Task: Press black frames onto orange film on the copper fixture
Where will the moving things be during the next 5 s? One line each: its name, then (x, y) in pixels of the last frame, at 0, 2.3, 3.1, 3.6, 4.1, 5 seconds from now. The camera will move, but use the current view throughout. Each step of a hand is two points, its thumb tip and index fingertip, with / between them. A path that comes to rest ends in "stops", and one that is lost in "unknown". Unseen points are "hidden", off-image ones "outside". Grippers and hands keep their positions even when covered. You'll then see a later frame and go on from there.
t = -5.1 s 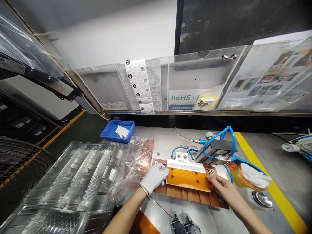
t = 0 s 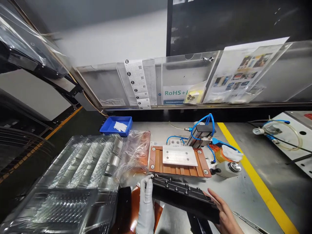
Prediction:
black plastic frame with screen: (184, 198) (168, 213) (173, 232) outside outside outside
left hand: (150, 196)/(149, 181) (174, 212)/(177, 203) (168, 223)/(179, 226) (167, 217)/(177, 212) (159, 218)/(161, 208) (159, 217)/(159, 206)

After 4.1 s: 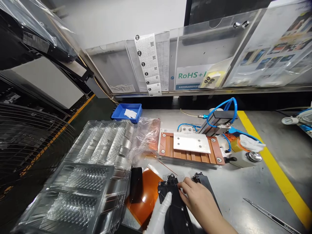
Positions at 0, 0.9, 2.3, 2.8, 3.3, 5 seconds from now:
black plastic frame with screen: (175, 208) (172, 209) (164, 217) (168, 219) (178, 232) (174, 211)
left hand: (169, 194)/(170, 187) (169, 193)/(169, 184) (158, 208)/(168, 209) (160, 208)/(170, 209) (170, 210)/(183, 225) (174, 210)/(176, 208)
right hand: (183, 186)/(178, 189) (182, 194)/(180, 194) (169, 228)/outside (181, 208)/(174, 197) (191, 209)/(178, 204) (195, 211)/(190, 196)

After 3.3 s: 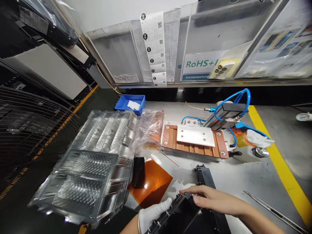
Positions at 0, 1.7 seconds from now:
black plastic frame with screen: (178, 216) (174, 198)
left hand: (171, 197)/(183, 210) (175, 197)/(177, 195)
right hand: (193, 197)/(179, 192) (196, 199)/(191, 185)

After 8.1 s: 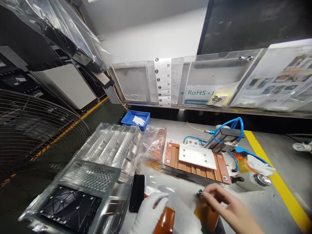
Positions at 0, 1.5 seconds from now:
orange film sheet: (206, 212) (198, 157)
left hand: (165, 199)/(166, 195) (179, 151)/(177, 153)
right hand: (205, 193)/(205, 197) (213, 154)/(218, 162)

